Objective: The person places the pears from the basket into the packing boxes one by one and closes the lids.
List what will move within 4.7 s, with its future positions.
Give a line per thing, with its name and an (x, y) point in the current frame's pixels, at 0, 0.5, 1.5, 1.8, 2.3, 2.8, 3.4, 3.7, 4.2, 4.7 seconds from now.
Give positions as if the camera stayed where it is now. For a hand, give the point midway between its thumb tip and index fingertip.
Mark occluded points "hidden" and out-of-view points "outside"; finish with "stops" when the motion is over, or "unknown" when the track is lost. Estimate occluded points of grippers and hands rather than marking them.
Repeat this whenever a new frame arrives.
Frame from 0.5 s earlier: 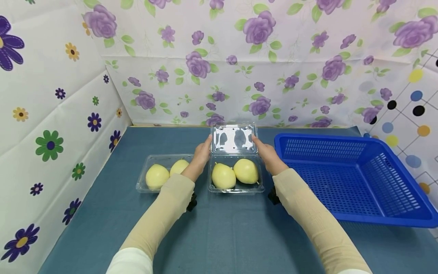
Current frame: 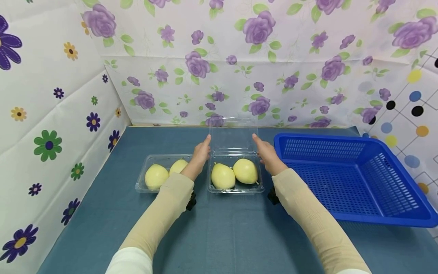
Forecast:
clear plastic clamshell box: (235, 153) (235, 154) (234, 154) (234, 154) (235, 155) (235, 156) (235, 157) (236, 157) (235, 159) (237, 162)
right hand: (254, 139) (253, 137) (257, 137) (256, 136) (258, 135) (262, 132) (262, 133) (261, 136) (262, 138) (263, 141)

